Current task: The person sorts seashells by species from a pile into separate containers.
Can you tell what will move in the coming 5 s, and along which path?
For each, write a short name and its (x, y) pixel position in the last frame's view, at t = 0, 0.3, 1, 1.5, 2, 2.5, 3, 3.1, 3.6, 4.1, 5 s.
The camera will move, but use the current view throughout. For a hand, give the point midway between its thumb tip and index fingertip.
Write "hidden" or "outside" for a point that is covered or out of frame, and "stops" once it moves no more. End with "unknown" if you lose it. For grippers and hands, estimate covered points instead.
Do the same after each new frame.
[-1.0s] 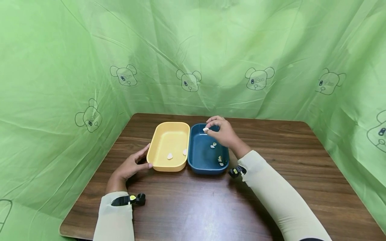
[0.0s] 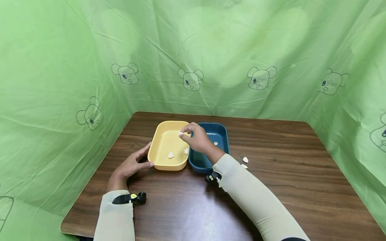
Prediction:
small white seashell: (181, 134) (177, 141) stops
right hand: (178, 134) (178, 131) (191, 128) (211, 126) (229, 127) (242, 133) (249, 141) (250, 143) (250, 149) (248, 156) (247, 159)

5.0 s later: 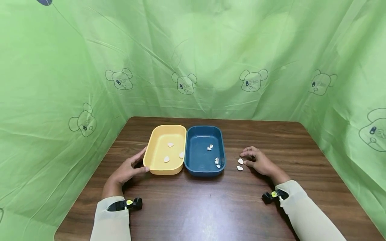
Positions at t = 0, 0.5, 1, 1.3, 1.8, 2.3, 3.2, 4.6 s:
small white seashell: (241, 161) (241, 161) (241, 161) (240, 160) (241, 154) (239, 143) (209, 132) (175, 136)
right hand: (242, 160) (242, 160) (240, 162) (240, 162) (240, 156) (238, 145) (208, 134) (173, 136)

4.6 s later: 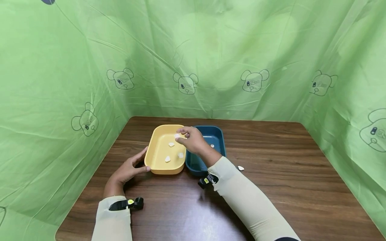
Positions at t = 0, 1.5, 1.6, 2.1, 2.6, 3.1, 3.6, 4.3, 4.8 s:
small white seashell: (177, 136) (175, 156) stops
right hand: (175, 136) (203, 129) (207, 129) (222, 131) (232, 141) (237, 149) (239, 159) (239, 168) (239, 169)

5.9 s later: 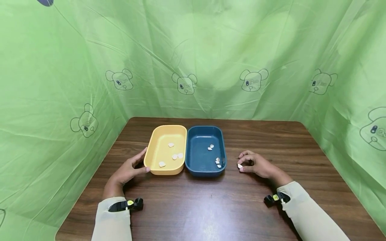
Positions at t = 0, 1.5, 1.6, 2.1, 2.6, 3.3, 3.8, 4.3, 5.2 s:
small white seashell: (240, 166) (219, 129) (214, 129) (193, 128) (178, 134) (168, 135) (168, 161) stops
right hand: (239, 169) (218, 131) (212, 130) (190, 130) (175, 136) (165, 138) (166, 133) (172, 131) (196, 130)

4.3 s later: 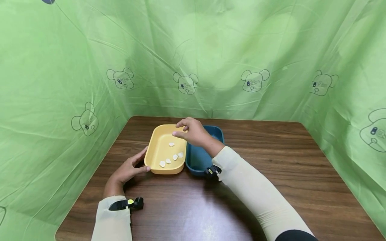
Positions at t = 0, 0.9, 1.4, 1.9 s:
right hand: (173, 131) (197, 130) (212, 132) (222, 135)

